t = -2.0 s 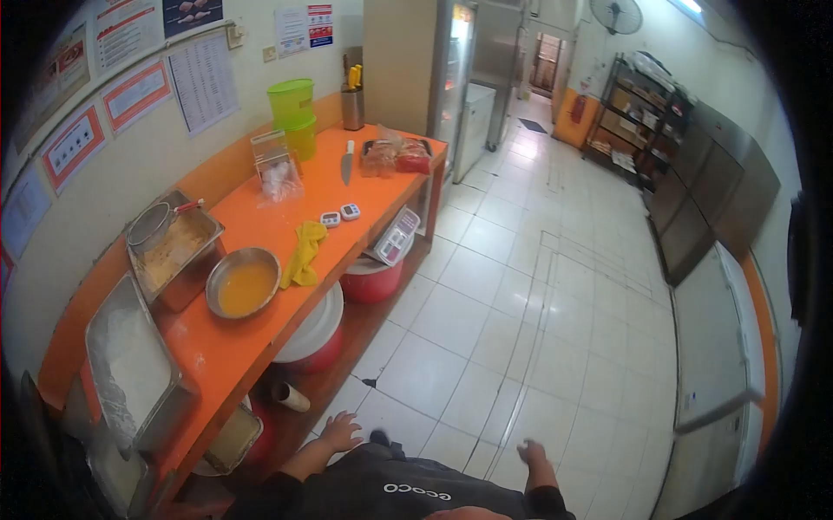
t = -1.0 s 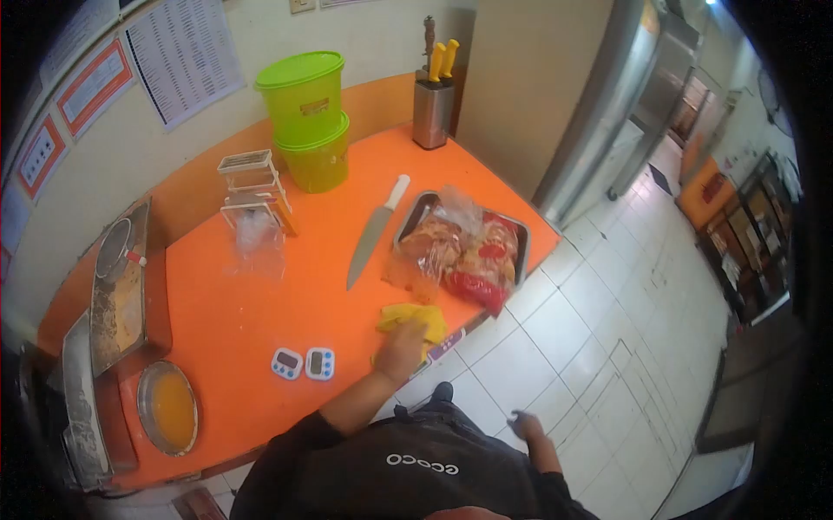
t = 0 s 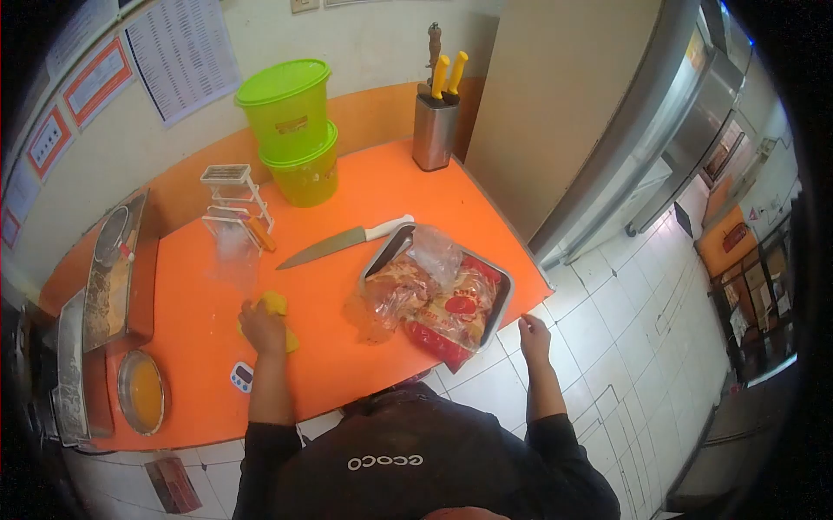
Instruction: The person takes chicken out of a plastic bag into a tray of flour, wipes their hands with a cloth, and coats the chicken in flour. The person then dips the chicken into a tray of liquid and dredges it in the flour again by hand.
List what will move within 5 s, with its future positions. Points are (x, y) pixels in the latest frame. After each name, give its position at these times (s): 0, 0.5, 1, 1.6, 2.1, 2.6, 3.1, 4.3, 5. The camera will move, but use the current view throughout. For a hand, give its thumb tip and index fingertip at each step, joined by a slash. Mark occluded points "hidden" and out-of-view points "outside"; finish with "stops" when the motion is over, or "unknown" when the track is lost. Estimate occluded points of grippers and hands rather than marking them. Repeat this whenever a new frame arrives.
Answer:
yellow cloth: (272, 315) (259, 331) stops
white-handled chef's knife: (345, 239) (345, 239) (345, 239) (345, 239) (345, 239) (345, 239) (345, 239) (444, 286) (441, 336)
shallow steel tray: (436, 289) (432, 294) (421, 300) (420, 301) (411, 307) (412, 301) (372, 314) stops
red-printed plastic chicken bag: (454, 312) (454, 312) (454, 312) (454, 312) (454, 312) (408, 331) (360, 338) (334, 327) (361, 336)
clear plastic bag of chicken: (405, 279) (402, 276) (407, 269) (408, 269) (397, 272) (379, 275) stops
clump of raw chicken: (458, 305) (458, 305) (458, 305) (458, 305) (458, 305) (421, 328) (377, 339) (354, 347) (370, 363)
left hand: (271, 309)/(264, 303) (362, 300)/(364, 300) (382, 279)/(378, 273) (378, 291)/(379, 268) (384, 360)/(395, 372) (378, 346)/(383, 343) (318, 345)/(313, 333) (302, 297)/(304, 280) (339, 291)/(340, 281)
right hand: (522, 322)/(526, 316) (499, 290)/(501, 279) (482, 317)/(487, 305) (480, 322)/(484, 309) (422, 279)/(424, 249) (444, 250)/(448, 245) (422, 251)/(422, 247) (494, 323)/(497, 312) (494, 366)/(512, 348)

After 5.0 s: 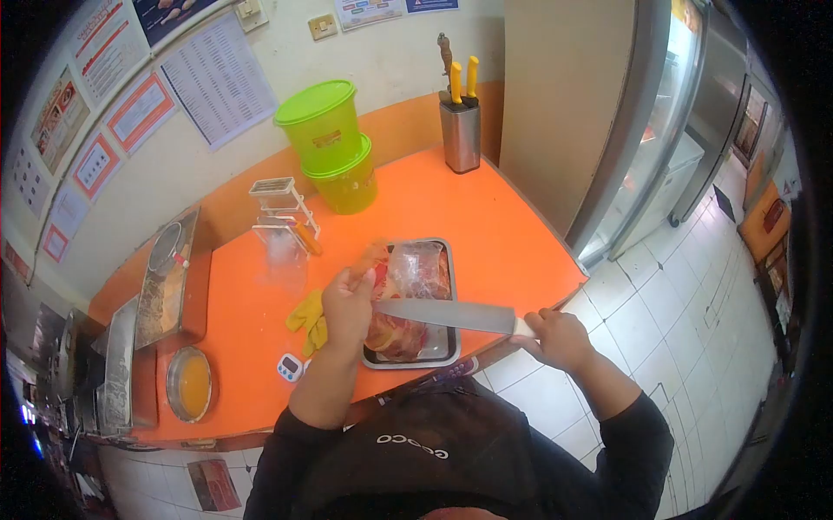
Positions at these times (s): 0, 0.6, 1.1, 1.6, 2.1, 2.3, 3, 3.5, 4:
white-handled chef's knife: (469, 316) (448, 300) (488, 257) (449, 251) (449, 251) (449, 251) (449, 251) (449, 251) hidden
red-printed plastic chicken bag: (388, 309) (379, 295) (375, 291) (360, 290) (363, 293) (366, 296) (307, 316) (136, 474) (80, 406)
clump of raw chicken: (396, 334) (389, 331) (387, 322) (378, 335) (382, 333) (383, 331) (361, 331) (191, 468) (107, 388)
left hand: (369, 270)/(370, 263) (341, 269)/(345, 266) (337, 261)/(337, 254) (312, 272)/(317, 262) (317, 262)/(322, 256) (312, 262)/(317, 257) (267, 280)/(268, 288) (99, 427)/(102, 429) (47, 397)/(50, 395)
right hand: (518, 341)/(536, 324) (490, 325)/(503, 303) (499, 289)/(508, 278) (365, 316)/(369, 310) (365, 309)/(370, 312) (373, 321)/(378, 321) (367, 265)/(368, 268) (157, 493)/(167, 513) (95, 374)/(91, 375)

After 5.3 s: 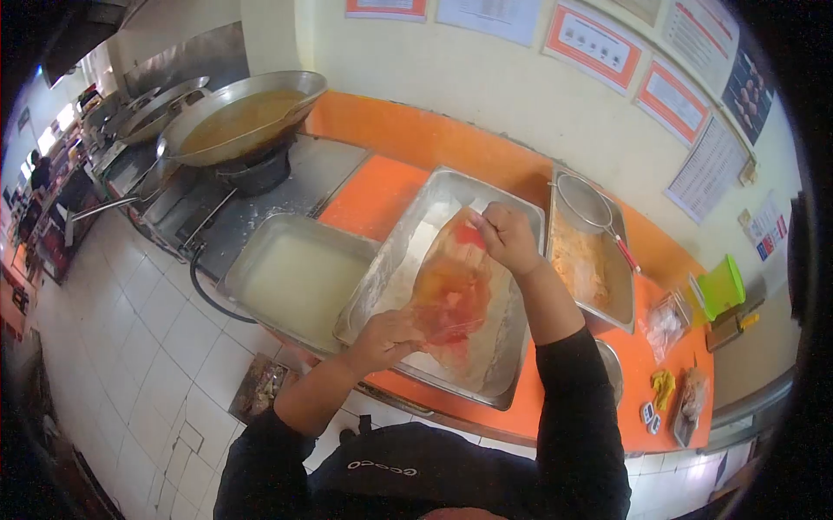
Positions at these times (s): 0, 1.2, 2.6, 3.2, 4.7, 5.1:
yellow cloth: (664, 387) (664, 387) (664, 387) (667, 377) (636, 444) (671, 448)
red-printed plastic chicken bag: (452, 286) (185, 350) hidden hidden hidden hidden
clump of raw chicken: (450, 299) (438, 310) stops
left hand: (423, 347)/(424, 340) (175, 363)/(174, 364) (312, 422)/(302, 419) (553, 455)/(556, 446) (635, 413)/(648, 430) (628, 410)/(643, 430)
right hand: (477, 220)/(490, 227) (468, 317)/(478, 305) (668, 399)/(680, 397) (684, 376)/(681, 380) (672, 443)/(660, 424) (696, 459)/(693, 431)

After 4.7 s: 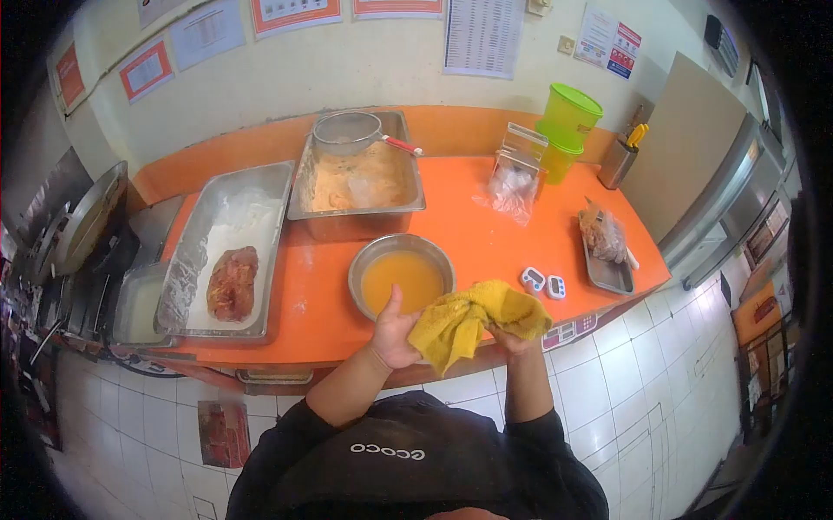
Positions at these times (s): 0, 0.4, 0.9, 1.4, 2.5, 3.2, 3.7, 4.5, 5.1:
yellow cloth: (476, 320) (521, 303) (419, 338) (410, 346) (434, 310) (433, 352) (461, 301) (478, 245) (478, 245)
left hand: (391, 282)/(455, 296) (403, 285)/(456, 299) (432, 298)/(465, 306) (429, 304)/(457, 319) (463, 354)/(464, 307) (436, 323)/(456, 322) (407, 381)/(408, 350) (110, 424)/(107, 376) (99, 335)/(75, 288)
right hand: (524, 297)/(497, 283) (561, 302)/(525, 267) (421, 324)/(455, 284) (422, 331)/(423, 311) (438, 322)/(455, 299) (437, 356)/(427, 325) (448, 277)/(427, 277) (231, 204)/(240, 197) (228, 196)/(236, 191)

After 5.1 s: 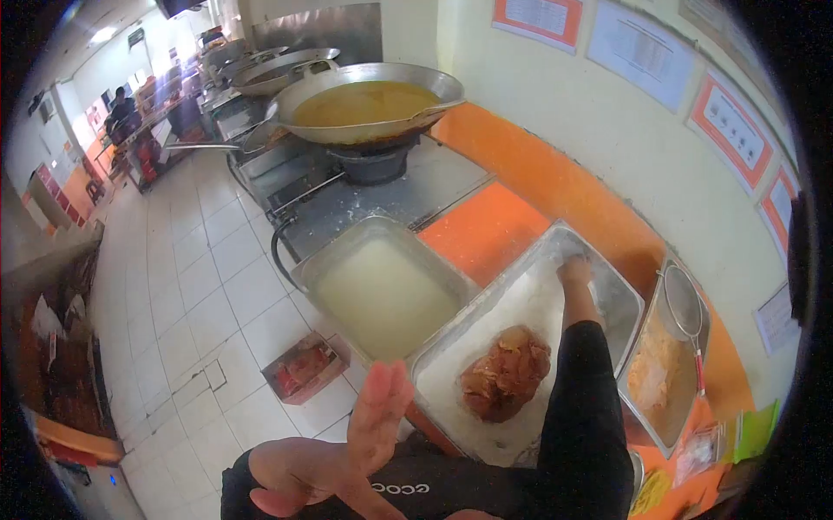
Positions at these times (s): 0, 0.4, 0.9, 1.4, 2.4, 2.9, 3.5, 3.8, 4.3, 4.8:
left hand: outside/(369, 376) (402, 511)/(450, 364) (544, 322)/(548, 289) (563, 305)/(551, 300) (559, 264)/(581, 296) (547, 262)/(565, 278) (505, 291)/(517, 315) (520, 304)/(529, 317) (544, 334)/(544, 327) (539, 337)/(537, 329)
right hand: (564, 260)/(572, 261) (598, 265)/(604, 262) (574, 335)/(576, 332) (552, 329)/(554, 333) (523, 337)/(534, 332) (495, 336)/(495, 337) (595, 292)/(596, 292) (588, 299)/(593, 296) (551, 324)/(547, 319) (508, 346)/(511, 326)

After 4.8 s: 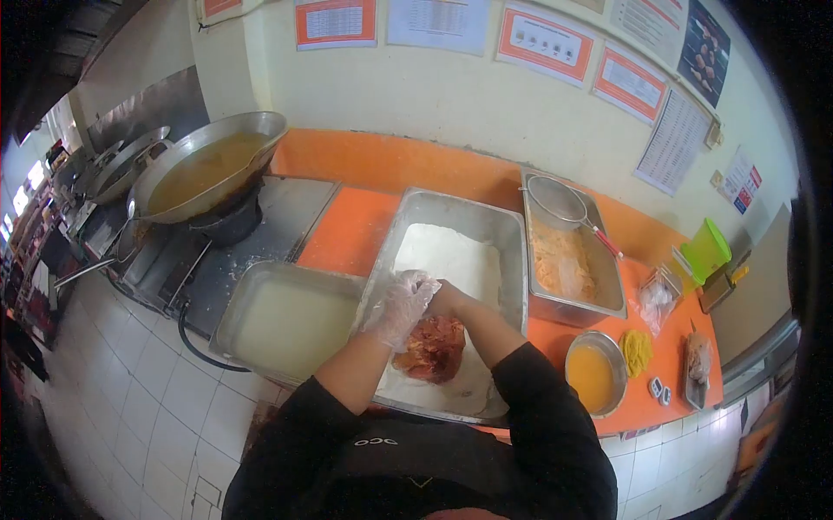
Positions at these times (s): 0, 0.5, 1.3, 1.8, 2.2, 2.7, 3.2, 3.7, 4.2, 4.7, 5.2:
left hand: (433, 287)/(428, 283) (414, 274)/(405, 273) (450, 302)/(446, 291) (440, 296)/(442, 281) (438, 289)/(426, 273) (454, 307)/(451, 302) (403, 264)/(403, 258) (402, 269)/(398, 259) (386, 254)/(396, 250) (443, 296)/(435, 289) (450, 304)/(447, 294)
right hand: (413, 309)/(406, 293) (444, 293)/(440, 291) (454, 243)/(417, 251) (450, 247)/(413, 252) (467, 242)/(421, 247) (476, 240)/(443, 230) (471, 238)/(434, 251) (447, 268)/(436, 261) (440, 260)/(428, 259) (452, 245)/(419, 253) (474, 245)/(430, 244)

